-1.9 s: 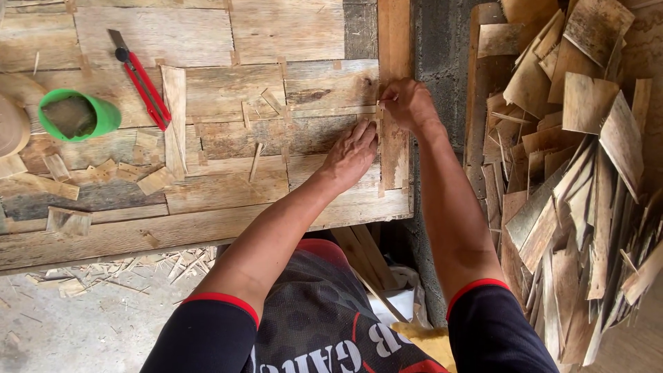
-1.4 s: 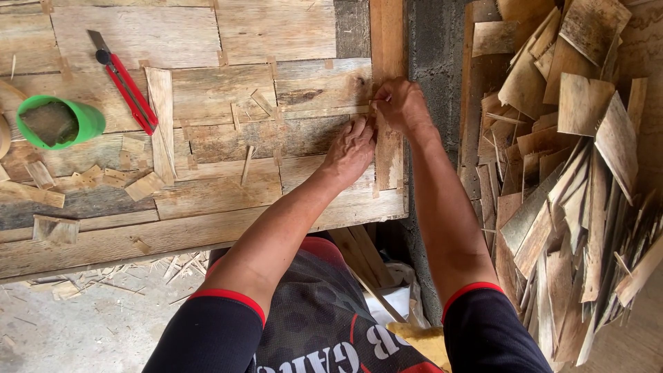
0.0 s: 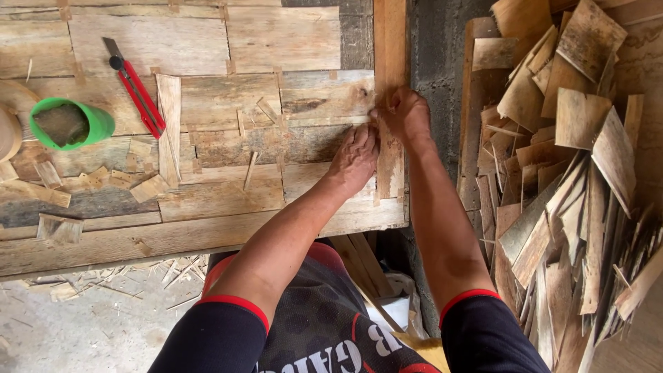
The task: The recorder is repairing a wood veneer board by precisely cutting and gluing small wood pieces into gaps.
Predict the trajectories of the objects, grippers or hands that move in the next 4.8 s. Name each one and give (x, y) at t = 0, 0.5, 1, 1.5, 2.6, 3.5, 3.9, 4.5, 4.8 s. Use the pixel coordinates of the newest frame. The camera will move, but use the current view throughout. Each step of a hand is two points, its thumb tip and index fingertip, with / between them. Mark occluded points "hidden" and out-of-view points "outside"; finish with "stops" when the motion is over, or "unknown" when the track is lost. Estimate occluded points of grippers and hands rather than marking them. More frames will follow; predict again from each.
small brown tape piece: hidden hidden hidden hidden hidden (109, 174) (89, 169) (104, 140) (109, 140)
left hand: (365, 155)/(370, 138) (358, 181)/(363, 148) (288, 236)/(283, 219) (203, 274)/(202, 273) (141, 265)/(155, 258) (84, 229)/(89, 220) (81, 170)/(84, 167) (102, 140)/(74, 132) (106, 132)/(79, 127)
right hand: (371, 114)/(388, 108) (389, 87)/(389, 92) (369, 121)/(380, 97) (388, 111)/(389, 96) (153, 217)/(134, 198) (114, 180)/(114, 174) (94, 173)/(96, 163) (113, 141)/(119, 122) (115, 143)/(115, 125)

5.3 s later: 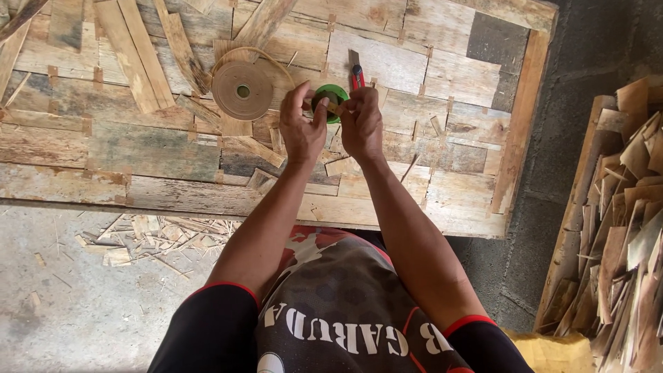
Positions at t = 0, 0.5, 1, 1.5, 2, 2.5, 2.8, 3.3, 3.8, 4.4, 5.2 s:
small brown tape piece: (336, 109) (325, 107) (327, 105) (343, 126) (426, 157) (496, 181) (480, 180) (475, 178) stops
left hand: (323, 99)/(311, 84) (317, 104)/(317, 92) (316, 101)/(316, 90) (337, 126)/(338, 122) (409, 161)/(410, 159) (445, 205)/(457, 184) (452, 215)/(459, 181) (454, 213)/(465, 181) (457, 210)/(464, 178) (456, 205)/(464, 177) (462, 207)/(467, 177)
right hand: (344, 107)/(354, 96) (345, 111)/(355, 94) (334, 141)/(329, 102) (345, 125)/(351, 118) (430, 155)/(429, 155) (497, 174)/(492, 178) (481, 177)/(476, 176) (474, 174)/(474, 177) (471, 173)/(471, 175) (463, 172)/(481, 168) (464, 174)/(483, 167)

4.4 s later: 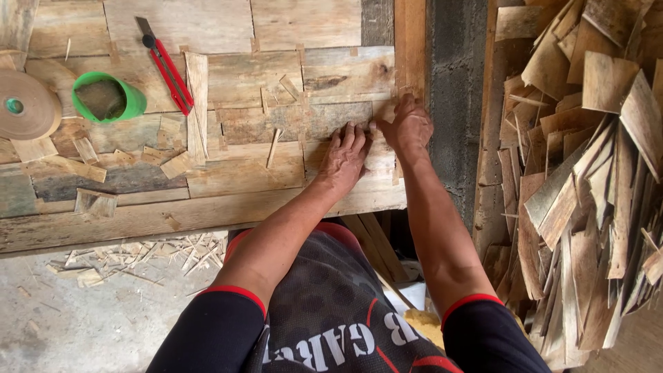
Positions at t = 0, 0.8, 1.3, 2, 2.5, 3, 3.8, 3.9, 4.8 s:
small brown tape piece: hidden hidden hidden hidden hidden hidden (149, 155) (141, 149) (125, 104)
left hand: (367, 168)/(367, 132) (370, 171)/(369, 132) (365, 177)/(361, 132) (352, 182)/(360, 148) (203, 234)/(206, 236) (149, 228)/(163, 232) (142, 159)/(146, 160) (133, 153)/(138, 152) (113, 108)/(70, 87)
right hand: (375, 123)/(401, 110) (377, 125)/(406, 108) (381, 131)/(407, 106) (406, 129)/(415, 123) (233, 169)/(231, 173) (197, 205)/(182, 203) (150, 153)/(142, 137) (148, 149)/(147, 138) (140, 101)/(150, 84)

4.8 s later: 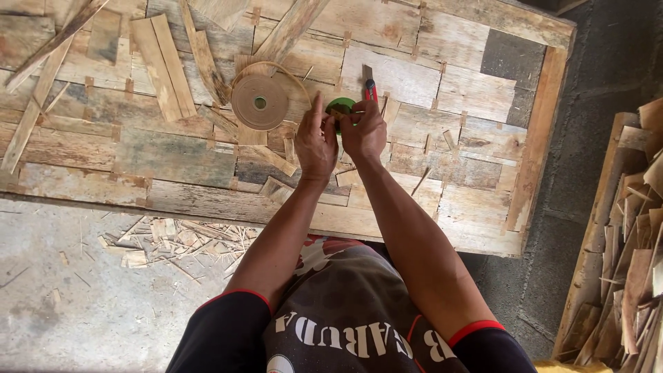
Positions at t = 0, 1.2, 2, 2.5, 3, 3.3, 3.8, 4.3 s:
small brown tape piece: (337, 115) (340, 111) (330, 108) (329, 107) (366, 127) (408, 156) (500, 180) (513, 178)
left hand: (332, 115)/(317, 92) (330, 106)/(321, 88) (328, 105)/(316, 88) (320, 102)/(311, 91) (360, 127)/(353, 123) (403, 155)/(402, 154) (450, 206)/(446, 201) (449, 205)/(458, 178)
right hand: (342, 116)/(356, 106) (346, 111)/(357, 105) (353, 131)/(344, 102) (341, 141)/(342, 100) (367, 129)/(366, 131) (413, 155)/(412, 156) (503, 173)/(499, 175) (515, 174)/(511, 175)

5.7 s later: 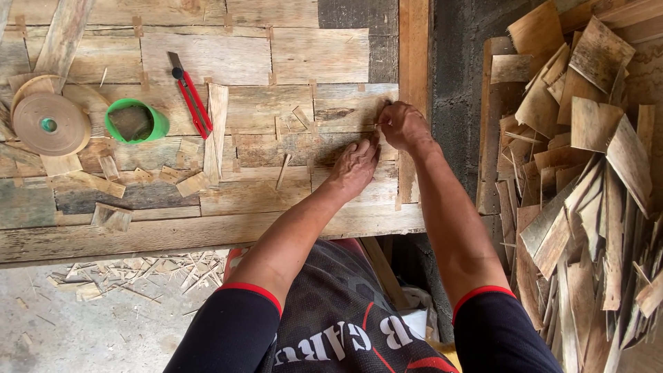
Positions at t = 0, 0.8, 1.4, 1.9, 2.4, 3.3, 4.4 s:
left hand: (364, 164)/(372, 150) (367, 182)/(368, 147) (364, 186)/(369, 156) (362, 187)/(366, 148) (281, 228)/(276, 218) (154, 234)/(179, 239) (185, 263)/(192, 272)
right hand: (382, 128)/(380, 128) (371, 126)/(388, 116) (366, 125)/(381, 121) (369, 133)/(388, 117) (373, 142)/(390, 114) (366, 201)/(364, 201) (555, 143)/(595, 138)

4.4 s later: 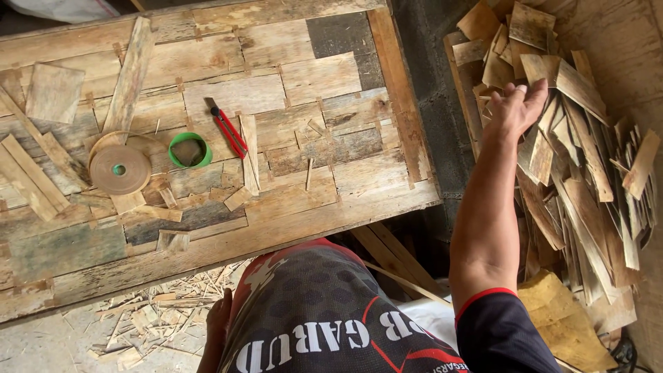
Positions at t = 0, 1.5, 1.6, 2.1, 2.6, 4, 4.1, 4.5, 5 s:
square wood veneer piece: (540, 69) (372, 101) (369, 98) (371, 104) (380, 67) (369, 64) (367, 64) (369, 59) (356, 104)
left hand: (227, 288)/(232, 300) (249, 307)/(262, 321) (248, 308)/(261, 319) (250, 305)/(266, 318) (256, 310)/(270, 320) (260, 308)/(277, 311) (260, 308)/(276, 315) (257, 308)/(273, 323) (193, 267)/(204, 272)
right hand: (519, 84)/(546, 73) (365, 84)/(361, 89) (369, 73)/(365, 62) (363, 121)/(390, 104) (395, 68)/(394, 75) (386, 65)/(385, 66) (384, 65)/(384, 66) (385, 61)/(384, 63) (366, 111)/(368, 112)

